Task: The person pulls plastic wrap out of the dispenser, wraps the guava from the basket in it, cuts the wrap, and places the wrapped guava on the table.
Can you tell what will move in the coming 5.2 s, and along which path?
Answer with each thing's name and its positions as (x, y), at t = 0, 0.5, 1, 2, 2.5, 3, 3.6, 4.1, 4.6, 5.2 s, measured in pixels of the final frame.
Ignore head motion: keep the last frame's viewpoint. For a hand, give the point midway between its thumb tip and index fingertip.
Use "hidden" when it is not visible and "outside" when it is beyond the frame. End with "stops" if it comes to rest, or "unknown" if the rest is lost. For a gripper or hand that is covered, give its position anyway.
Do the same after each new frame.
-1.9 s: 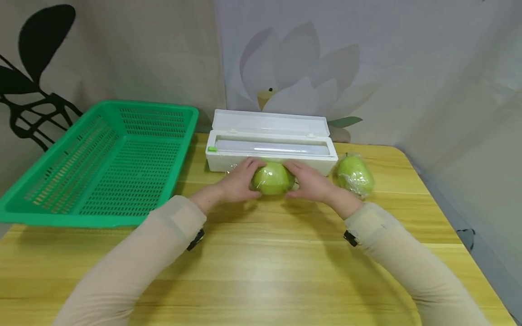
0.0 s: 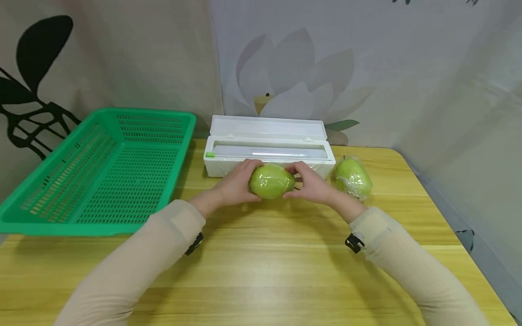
green guava: (272, 181) (272, 177) (273, 175) (272, 177) (274, 167) (273, 163) (275, 149) (276, 140) (274, 163) (272, 176)
clear plastic wrap sheet: (272, 177) (272, 172) (273, 171) (271, 173) (274, 163) (273, 158) (275, 145) (276, 136) (274, 158) (271, 171)
left hand: (257, 182) (260, 176) (256, 177) (255, 178) (257, 164) (255, 165) (256, 151) (255, 140) (257, 163) (255, 176)
right hand: (279, 183) (281, 179) (282, 177) (282, 178) (283, 171) (282, 168) (285, 155) (287, 144) (285, 163) (281, 179)

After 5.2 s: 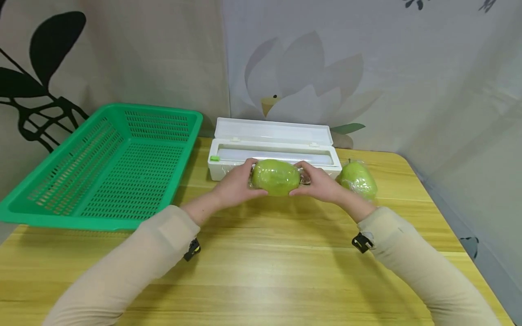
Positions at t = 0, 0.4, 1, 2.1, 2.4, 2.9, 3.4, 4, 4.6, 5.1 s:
green guava: (276, 177) (274, 179) (273, 182) (272, 184) (272, 185) (271, 186) stops
clear plastic wrap sheet: (276, 172) (275, 175) (273, 177) (273, 179) (272, 180) (271, 181) stops
left hand: (259, 176) (258, 178) (258, 181) (256, 185) (257, 187) (254, 188) (256, 188) (256, 188) (230, 162) (213, 157)
right hand: (285, 181) (283, 184) (280, 186) (278, 190) (278, 189) (280, 185) (274, 187) (278, 187) (280, 182) (275, 170)

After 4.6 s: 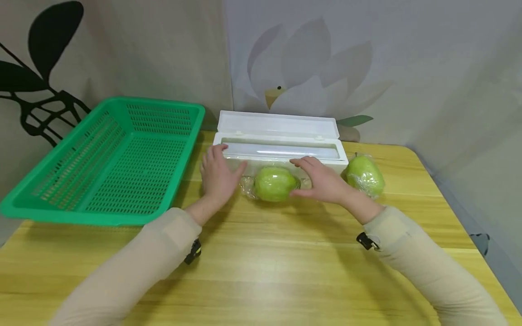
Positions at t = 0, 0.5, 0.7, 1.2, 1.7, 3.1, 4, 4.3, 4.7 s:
clear plastic wrap sheet: (276, 177) (257, 181) stops
small green cutter slider: (217, 152) (217, 152) (217, 152) (217, 152) (216, 151) (224, 151) (228, 152) (238, 152) (240, 152)
left hand: (234, 156) (216, 152) stops
right hand: (285, 177) (280, 165) (270, 156) (229, 150) (213, 152) (224, 153) (229, 153) (237, 153) (240, 153)

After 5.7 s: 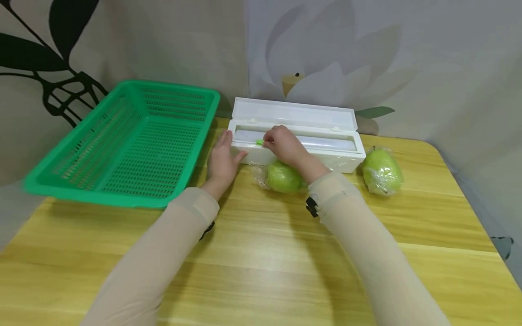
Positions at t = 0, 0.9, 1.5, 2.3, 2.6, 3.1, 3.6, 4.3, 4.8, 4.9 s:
small green cutter slider: (259, 142) (281, 144) (291, 145) (295, 145) (297, 146) (299, 146) (304, 146) (318, 147) (330, 148) (330, 149)
right hand: (258, 144) (279, 146) (290, 147) (294, 148) (295, 148) (299, 149) (303, 149) (317, 149) (329, 150) (330, 150)

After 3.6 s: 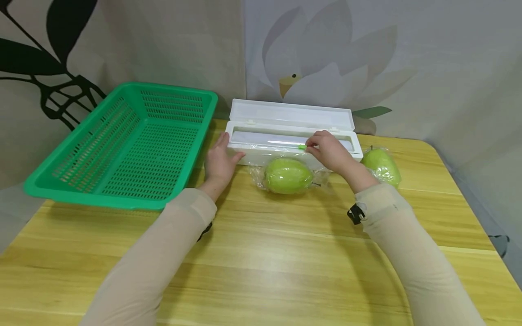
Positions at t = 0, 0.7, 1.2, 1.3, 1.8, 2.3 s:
small green cutter slider: (302, 147) (315, 148) (327, 149) (328, 149) (333, 149) (354, 150)
right hand: (301, 149) (315, 149) (327, 150) (328, 150) (334, 151) (352, 152)

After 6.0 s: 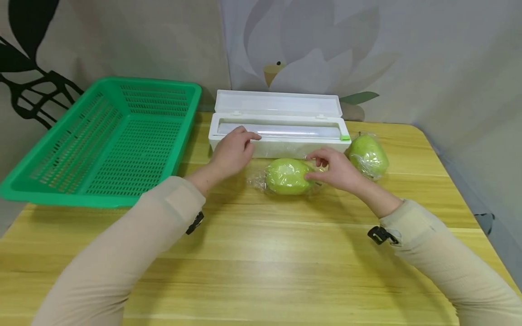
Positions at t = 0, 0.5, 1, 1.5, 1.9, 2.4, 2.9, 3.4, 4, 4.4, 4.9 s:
green guava: (289, 177) (289, 177) (286, 175) (285, 173) (284, 172) (284, 172) (281, 171) (279, 170) (275, 171) stops
clear plastic wrap sheet: (288, 171) (288, 171) (285, 169) (284, 168) (282, 167) (282, 167) (279, 166) stops
left hand: (253, 140) (253, 148) (260, 154) (263, 165) (262, 161) (259, 158) (260, 155) (262, 158) (260, 159) (271, 166) (269, 163)
right hand: (301, 168) (302, 168) (299, 169) (298, 168) (297, 166) (297, 163) (291, 157) (293, 165) (284, 175) (283, 171) (285, 168)

